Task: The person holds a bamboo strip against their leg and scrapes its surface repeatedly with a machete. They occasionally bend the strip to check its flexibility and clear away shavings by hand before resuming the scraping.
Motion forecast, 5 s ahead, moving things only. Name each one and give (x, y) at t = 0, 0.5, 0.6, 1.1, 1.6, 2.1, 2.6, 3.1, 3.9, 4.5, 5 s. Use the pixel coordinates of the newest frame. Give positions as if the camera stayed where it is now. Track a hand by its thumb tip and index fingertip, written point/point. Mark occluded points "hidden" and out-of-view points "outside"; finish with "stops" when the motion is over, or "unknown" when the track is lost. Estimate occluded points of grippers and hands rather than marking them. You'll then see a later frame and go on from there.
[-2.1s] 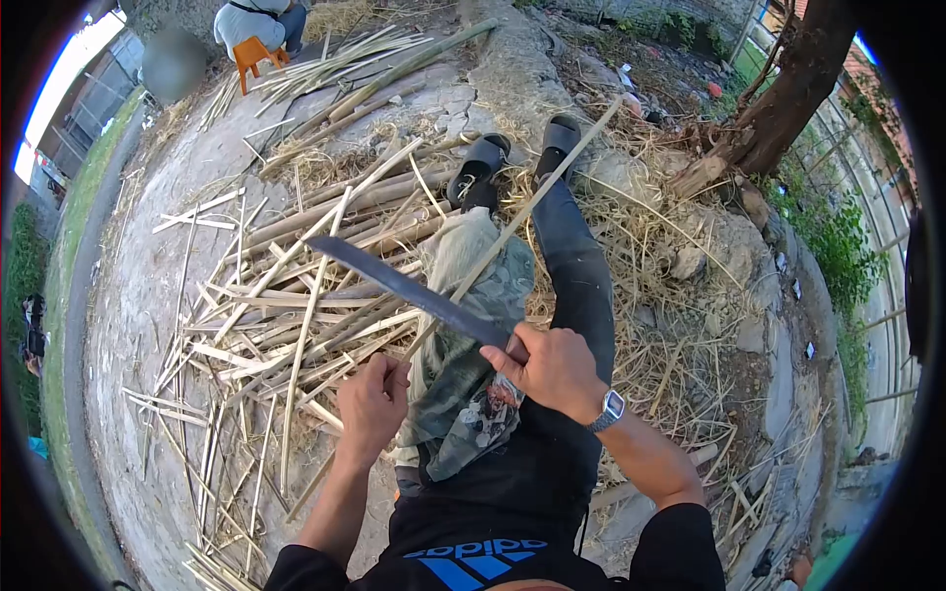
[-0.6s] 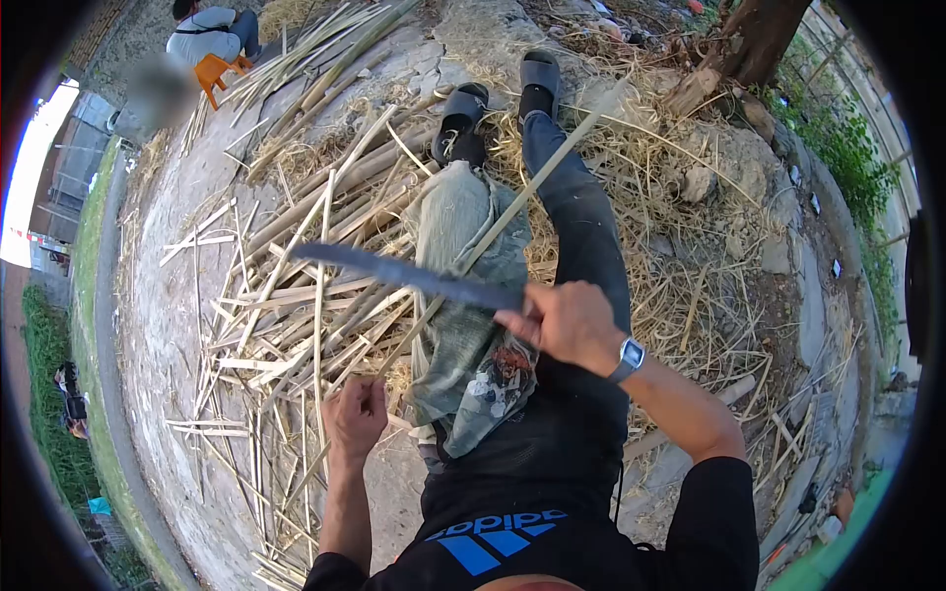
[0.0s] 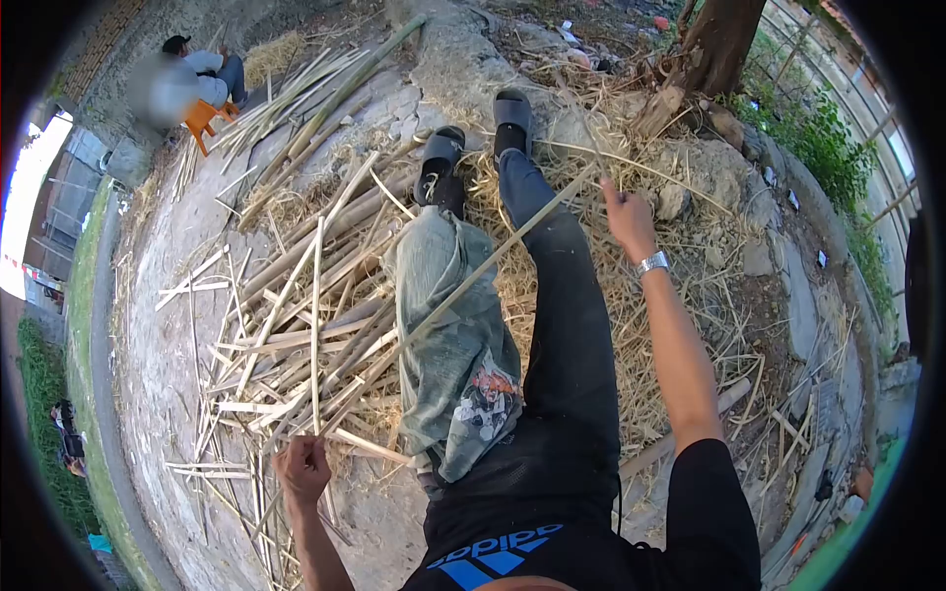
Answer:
machete with wooden handle: (590, 140) (632, 117) (644, 98) (554, 146) (592, 125) (388, 301) (397, 264) (394, 302) (391, 285) (427, 190) (474, 157)
long thin bamboo strip: (421, 328) (125, 269) (151, 227) (435, 290) (462, 283) (449, 294) (442, 281) (440, 286) (440, 295) (443, 286) (444, 283)
left hand: (315, 436)/(312, 444) (86, 282)/(86, 263) (140, 225)/(139, 196) (458, 290)/(478, 294) (310, 350)/(303, 331) (405, 359)/(412, 378) (408, 347)/(419, 365) (381, 405)/(390, 424) (382, 429)/(385, 450) (374, 428)/(377, 448) (367, 426)/(369, 448)
right hand: (600, 179)/(614, 214) (594, 193)/(596, 203) (582, 194)/(590, 169) (568, 255)/(582, 250) (586, 216)/(605, 214) (465, 352)/(506, 347) (458, 296)/(501, 298) (455, 321)/(500, 311) (455, 314)/(501, 309) (474, 248)/(517, 253) (511, 201)/(550, 225)

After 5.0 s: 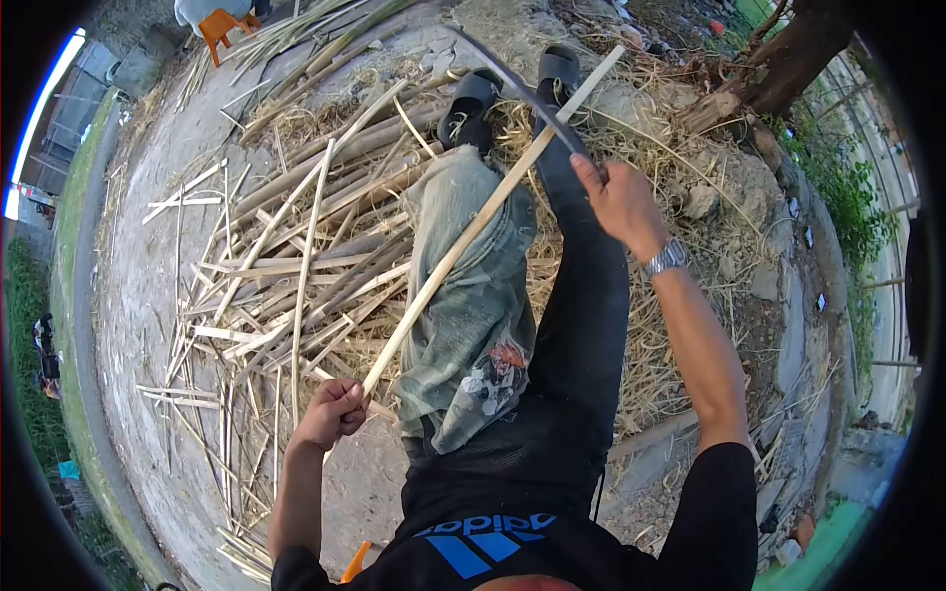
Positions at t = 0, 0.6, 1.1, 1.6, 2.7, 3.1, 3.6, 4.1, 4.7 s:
machete with wooden handle: (537, 103) (459, 176) (697, 99) (622, 123) (533, 149) (527, 160) (532, 171) (473, 193) (564, 165)
long thin bamboo strip: (470, 233) (465, 222) (418, 203) (459, 235) (471, 217) (466, 217) (473, 207) stops
left hand: (359, 381)/(358, 406) (328, 407)/(325, 427) (308, 374)/(314, 392) (316, 355)/(312, 361) (313, 319)/(309, 327) (337, 304)/(329, 311) (340, 314)/(327, 304) (324, 327)/(312, 334) (340, 314)/(331, 321)
right hand: (570, 162)/(600, 197) (533, 229)/(567, 235) (698, 140)/(684, 180) (637, 191)/(639, 204) (569, 229)/(576, 242) (557, 230)/(567, 244) (550, 242)/(554, 250) (528, 272)/(538, 274) (576, 240)/(570, 251)

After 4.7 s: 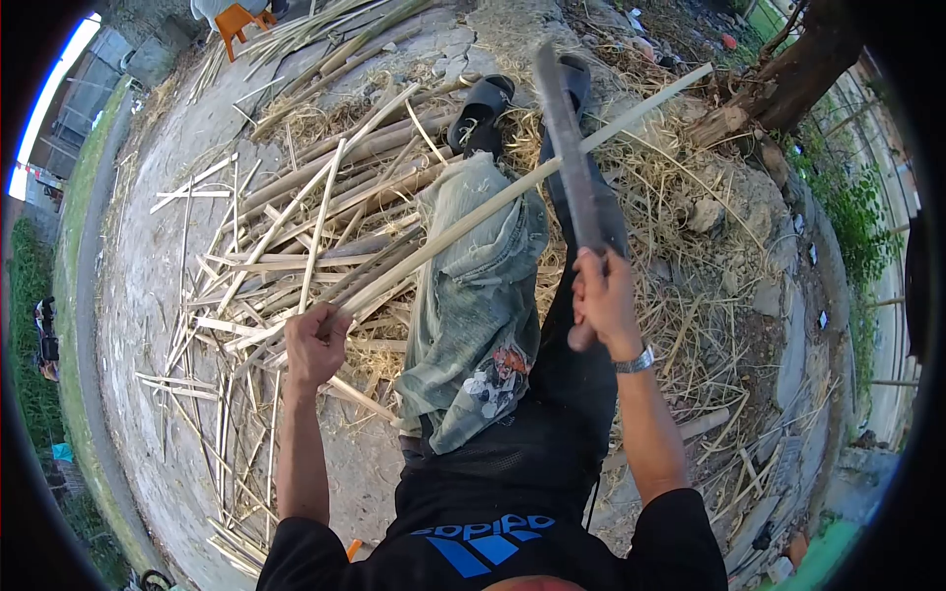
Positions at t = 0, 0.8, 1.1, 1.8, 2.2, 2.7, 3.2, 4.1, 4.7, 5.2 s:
machete with wooden handle: (573, 174) (538, 180) (481, 201) (570, 164) (536, 186) (646, 160) (648, 172) (589, 154) (505, 190) (626, 149)
long thin bamboo strip: (480, 214) (494, 203) (510, 210) (493, 220) (499, 214) (391, 107) (429, 198) (302, 315) (432, 275) (426, 278)
left hand: (346, 311)/(337, 318) (361, 287)/(353, 293) (388, 281)/(377, 282) (385, 276)/(373, 275) (397, 282)/(384, 282) (506, 260)/(509, 239) (361, 243)/(313, 184) (308, 315)/(319, 316) (404, 288)/(403, 285) (284, 336)/(289, 337)
right hand: (582, 248)/(576, 259) (562, 256)/(559, 269) (530, 283)/(538, 283) (570, 228)/(572, 240) (545, 263)/(550, 271) (527, 295)/(549, 282) (630, 289)/(647, 284) (599, 257)/(603, 265) (557, 275)/(568, 291) (644, 217)/(635, 236)

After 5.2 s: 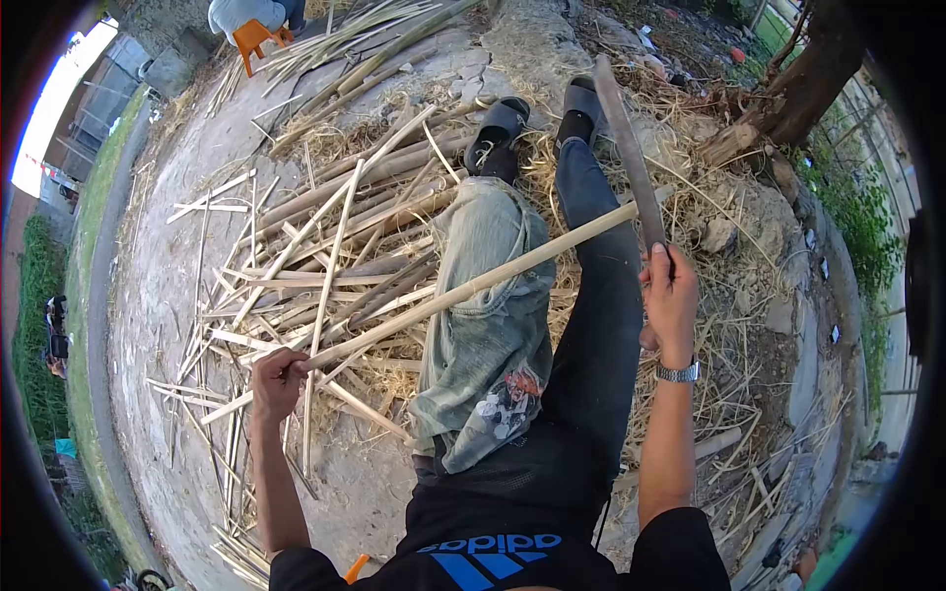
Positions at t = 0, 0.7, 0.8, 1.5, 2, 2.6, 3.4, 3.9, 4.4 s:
machete with wooden handle: (637, 174) (570, 202) (594, 197) (627, 182) (486, 203) (508, 194) (594, 196) (568, 169) (488, 200)
long thin bamboo strip: (440, 301) (465, 287) (461, 287) (461, 272) (494, 251) (529, 251) (496, 278) (497, 228) (495, 236)
left hand: (300, 354)/(305, 355) (337, 314)/(336, 320) (339, 311)/(338, 318) (345, 330)/(345, 334) (393, 292)/(393, 292) (430, 288)/(426, 292) (397, 315)/(389, 315) (422, 280)/(416, 287) (434, 273)/(425, 278)
right hand: (654, 242)/(645, 261) (586, 276)/(590, 291) (595, 268)/(594, 286) (629, 241)/(625, 266) (532, 273)/(540, 286) (537, 271)/(540, 276) (599, 256)/(598, 275) (568, 224)/(571, 241) (527, 257)/(540, 272)

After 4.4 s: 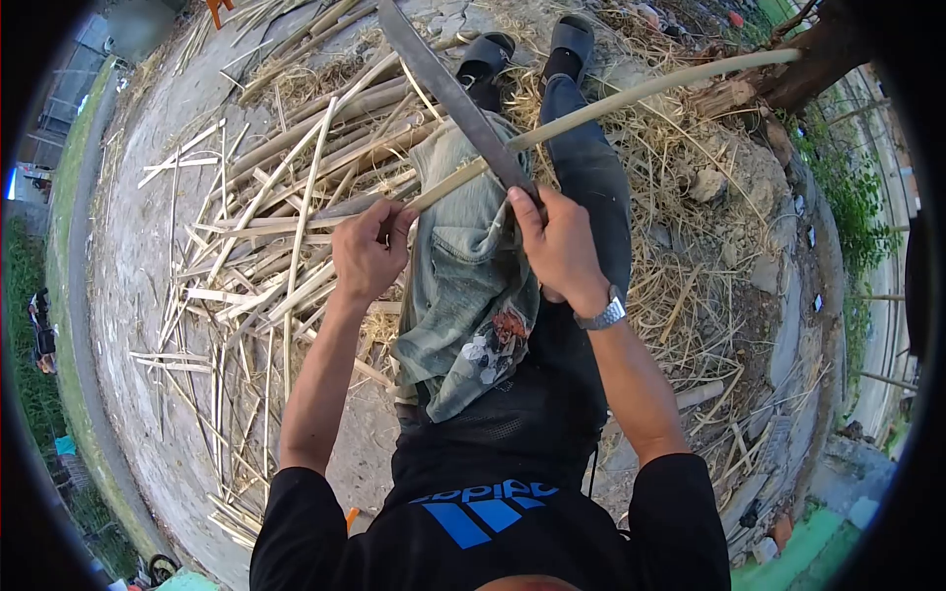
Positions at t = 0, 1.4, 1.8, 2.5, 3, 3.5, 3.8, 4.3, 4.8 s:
machete with wooden handle: (473, 126) (573, 111) (566, 105) (517, 116) (527, 121) (625, 127) (596, 115) (605, 132) (636, 120)
long thin bamboo strip: (480, 165) (475, 181) (487, 165) (473, 177) (487, 154) (356, 150) (107, 156) (388, 198) (466, 227)
left hand: (413, 206)/(403, 212) (412, 212)/(400, 219) (409, 211)/(398, 225) (409, 215)/(404, 230) (409, 214)/(401, 235) (334, 181)/(348, 190) (40, 154)/(51, 130) (505, 287)/(508, 291) (373, 258)/(363, 253)
right hand: (517, 187)/(530, 204) (577, 167)/(566, 199) (574, 166)/(572, 182) (535, 172)/(539, 191) (544, 179)/(547, 199) (609, 198)/(596, 220) (552, 209)/(549, 189) (580, 225)/(601, 225) (640, 179)/(661, 176)

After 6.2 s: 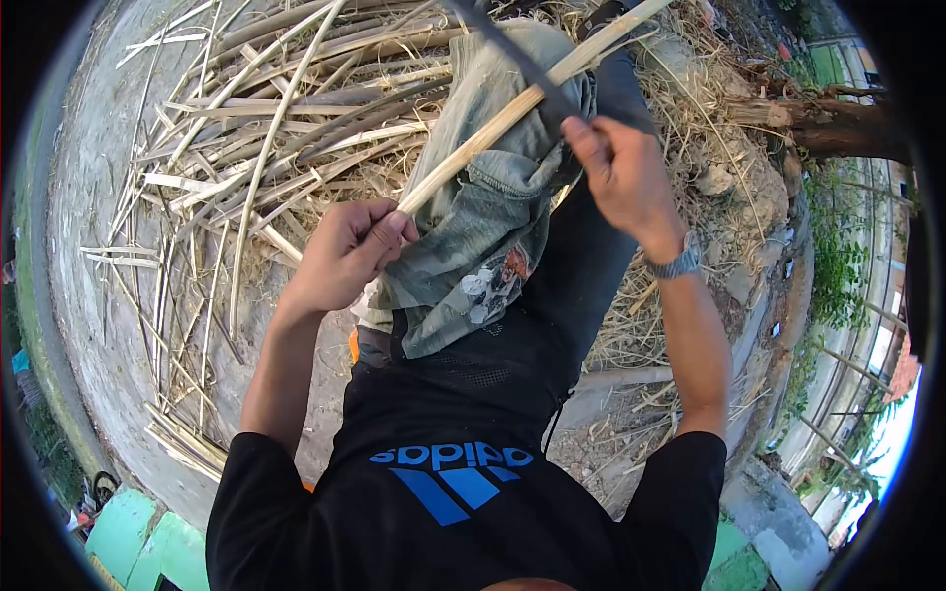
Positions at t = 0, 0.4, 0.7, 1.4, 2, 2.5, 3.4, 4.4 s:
machete with wooden handle: (525, 62) (450, 120) (569, 56) (626, 57) (644, 69) (659, 80) (580, 63) (604, 72)
long thin bamboo strip: (480, 140) (476, 145) (467, 144) (444, 148) (454, 122) (458, 105) (480, 89) (494, 97)
left hand: (404, 214)/(406, 239) (390, 225)/(388, 257) (368, 237)/(369, 259) (309, 272)/(307, 286) (270, 290)/(269, 308) (302, 177)/(297, 175) (321, 125)/(320, 117) (321, 144)/(298, 185)
right hand: (565, 122)/(591, 150) (529, 183)/(575, 195) (595, 110)/(618, 147) (629, 94)/(641, 137) (709, 107)/(690, 152) (669, 141)/(659, 158) (593, 137)/(602, 157) (619, 149)/(625, 170)

